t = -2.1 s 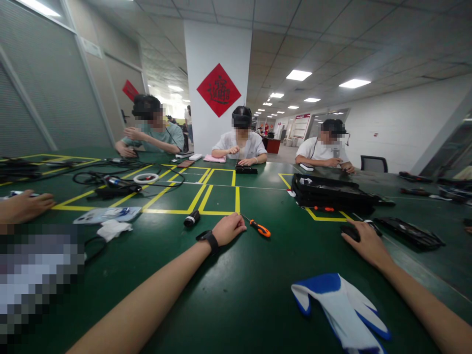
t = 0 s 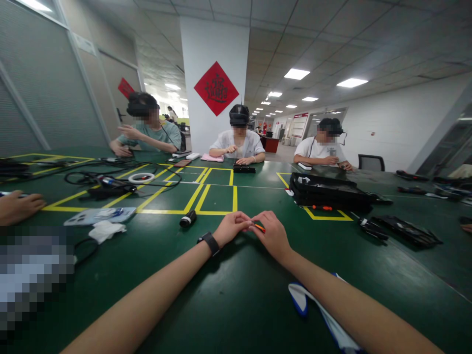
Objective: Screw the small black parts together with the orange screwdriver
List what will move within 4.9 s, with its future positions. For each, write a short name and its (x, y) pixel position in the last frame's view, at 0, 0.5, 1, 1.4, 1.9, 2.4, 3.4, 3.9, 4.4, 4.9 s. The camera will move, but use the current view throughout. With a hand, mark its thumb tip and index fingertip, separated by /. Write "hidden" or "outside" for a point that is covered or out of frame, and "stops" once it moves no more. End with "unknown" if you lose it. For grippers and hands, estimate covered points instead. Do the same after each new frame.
left hand: (253, 224)/(251, 223) (251, 218)/(250, 226) (252, 218)/(253, 226) (254, 232)/(256, 217) stops
right hand: (252, 226)/(251, 223) (253, 225)/(252, 225) (257, 220)/(255, 222) (348, 218)/(347, 219) (374, 228)/(372, 225) unknown

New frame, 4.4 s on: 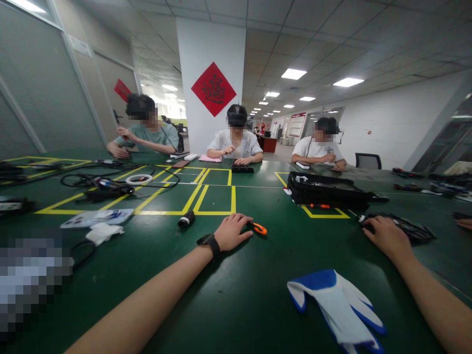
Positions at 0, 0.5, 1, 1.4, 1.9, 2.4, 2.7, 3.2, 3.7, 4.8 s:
orange and black screwdriver: (257, 227) (257, 227) (257, 227) (257, 227) (251, 224) stops
black cylindrical part with white ring: (186, 219) (186, 219) (186, 219) (202, 218) (221, 216) stops
left hand: (253, 233)/(254, 220) (253, 232)/(254, 220) (232, 208)/(229, 195) (196, 203)/(190, 209) (223, 205)/(228, 215) (230, 212)/(232, 206) (230, 213)/(231, 206) (232, 214)/(233, 207) (231, 213)/(233, 205) (233, 215)/(232, 210)
right hand: (366, 229)/(367, 225) (367, 231)/(371, 223) (368, 230)/(370, 223) (340, 211)/(340, 207) (250, 229)/(256, 227) (246, 225)/(245, 222) (250, 222)/(246, 227) (252, 222)/(248, 227) (253, 224)/(248, 225) (252, 223)/(251, 225)

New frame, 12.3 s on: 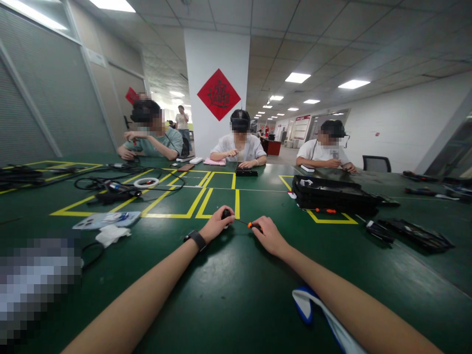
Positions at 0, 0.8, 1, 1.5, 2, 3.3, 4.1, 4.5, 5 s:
left hand: (235, 217)/(234, 215) (234, 218)/(233, 214) (235, 218)/(234, 215) (234, 216)/(233, 214) (230, 210)/(233, 216) (229, 208)/(233, 214) (233, 213)/(233, 214) (234, 214)/(233, 214) (235, 217)/(233, 214)

